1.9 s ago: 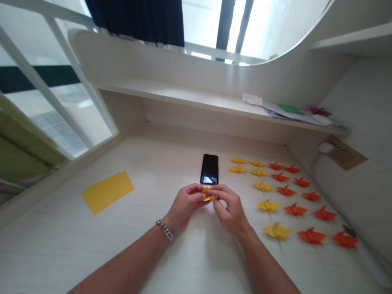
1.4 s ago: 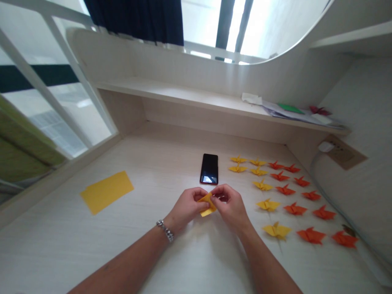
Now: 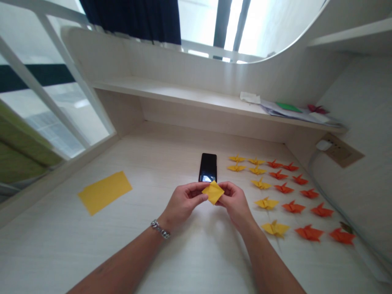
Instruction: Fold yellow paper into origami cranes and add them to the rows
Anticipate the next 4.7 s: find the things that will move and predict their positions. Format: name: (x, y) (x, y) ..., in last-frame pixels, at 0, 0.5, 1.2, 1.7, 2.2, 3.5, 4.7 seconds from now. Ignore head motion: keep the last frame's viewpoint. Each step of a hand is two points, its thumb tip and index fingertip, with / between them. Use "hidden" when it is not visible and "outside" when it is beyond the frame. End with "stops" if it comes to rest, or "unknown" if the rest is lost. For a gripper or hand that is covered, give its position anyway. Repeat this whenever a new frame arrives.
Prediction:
partly folded yellow origami paper: (213, 193) (214, 201) (216, 203) (213, 198) (211, 205) (210, 194) (203, 199)
left hand: (210, 197)/(212, 185) (211, 206)/(216, 192) (213, 207)/(217, 195) (210, 199)/(214, 198) (208, 199)/(210, 203) (207, 192)/(211, 194) (208, 192)/(210, 188)
right hand: (213, 195)/(215, 188) (210, 201)/(213, 196) (207, 204)/(212, 198) (213, 195)/(212, 192) (217, 194)/(215, 190) (212, 194)/(210, 192) (210, 191)/(206, 194)

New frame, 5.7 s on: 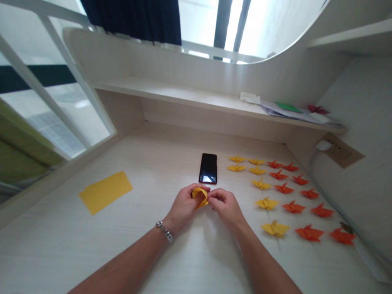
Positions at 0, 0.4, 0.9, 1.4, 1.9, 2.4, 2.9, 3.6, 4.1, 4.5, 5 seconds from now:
partly folded yellow origami paper: (202, 196) (201, 197) (200, 197) (202, 195) (201, 199) (202, 200) (202, 199) (204, 199) (205, 195) (205, 198) (200, 206)
left hand: (210, 192)/(210, 190) (209, 192)/(208, 190) (209, 193)/(209, 190) (208, 189)/(207, 189) (208, 191)/(206, 189) (210, 193)/(208, 190) (212, 195)/(211, 191) (209, 192)/(211, 190) (213, 200)/(212, 188) (210, 194)/(212, 188) (208, 192)/(206, 191)
right hand: (210, 200)/(207, 199) (208, 195)/(206, 196) (206, 198)/(206, 196) (209, 191)/(206, 193) (210, 193)/(207, 191) (208, 195)/(206, 190) (208, 192)/(207, 191) (209, 193)/(207, 191) (211, 190)/(208, 190) (211, 191)/(208, 190) (205, 197)/(204, 201)

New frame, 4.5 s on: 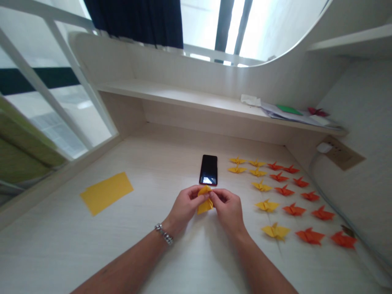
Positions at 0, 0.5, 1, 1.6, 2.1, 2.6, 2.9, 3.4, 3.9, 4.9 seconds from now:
partly folded yellow origami paper: (205, 200) (200, 208) (202, 203) (205, 198) (204, 198) (204, 199) (203, 199) (204, 199) (206, 205) (211, 197)
left hand: (210, 195)/(212, 190) (209, 194)/(206, 193) (210, 194)/(209, 192) (210, 197)/(212, 189) (207, 201)/(209, 188) (208, 195)/(210, 188) (207, 195)/(209, 188) (209, 195)/(211, 189) (212, 203)/(215, 205) (208, 191)/(212, 188)
right hand: (212, 193)/(209, 192) (206, 198)/(204, 202) (208, 196)/(207, 199) (212, 194)/(209, 192) (211, 196)/(208, 192) (210, 196)/(207, 191) (210, 197)/(207, 192) (210, 196)/(207, 189) (212, 194)/(208, 194) (213, 193)/(211, 188)

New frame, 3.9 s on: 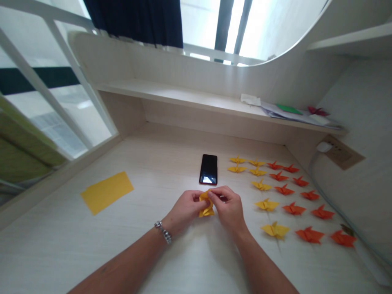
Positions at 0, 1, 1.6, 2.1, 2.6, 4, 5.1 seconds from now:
partly folded yellow origami paper: (206, 204) (211, 196) (213, 197) (213, 200) (211, 202) (211, 203) (208, 201)
left hand: (212, 202)/(215, 204) (208, 191)/(212, 188) (207, 191)/(212, 188) (209, 193)/(214, 188) (210, 198)/(214, 191) (211, 197)/(214, 191) (209, 193)/(213, 190)

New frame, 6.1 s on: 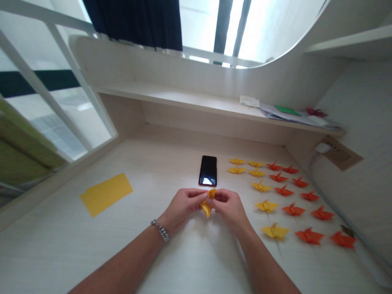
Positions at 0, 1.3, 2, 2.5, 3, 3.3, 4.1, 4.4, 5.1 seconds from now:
partly folded yellow origami paper: (208, 203) (207, 204) (207, 208) (206, 212) (211, 210) (209, 210) (207, 212) stops
left hand: (209, 196)/(214, 193) (210, 197)/(212, 195) (212, 203)/(212, 202) (212, 206)/(211, 205) (212, 209)/(217, 198) (213, 202)/(216, 199) (214, 204)/(213, 203) (213, 202)/(213, 205) (213, 202)/(214, 209)

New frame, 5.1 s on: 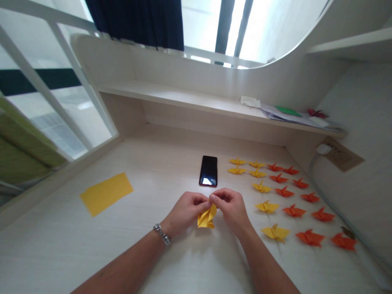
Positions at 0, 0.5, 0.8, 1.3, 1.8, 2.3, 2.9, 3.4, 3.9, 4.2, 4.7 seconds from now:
partly folded yellow origami paper: (208, 215) (208, 210) (206, 202) (207, 201) (206, 202) (207, 201) (209, 199) (210, 196) (211, 196) (209, 201) (207, 202)
left hand: (214, 203)/(214, 210) (213, 202)/(214, 207) (208, 194)/(210, 191) (208, 194)/(210, 191) (209, 196)/(210, 194) (209, 195)/(210, 193) (212, 197)/(210, 189) (213, 202)/(212, 189) (213, 203)/(212, 189) (209, 196)/(210, 192) (208, 196)/(207, 193)
right hand: (212, 197)/(211, 198) (216, 191)/(212, 195) (209, 198)/(207, 197) (210, 195)/(209, 193) (210, 197)/(207, 193) (210, 196)/(207, 193) (211, 195)/(212, 193) (214, 191)/(215, 191) (214, 192)/(215, 192) (210, 195)/(212, 194) (212, 198)/(211, 194)

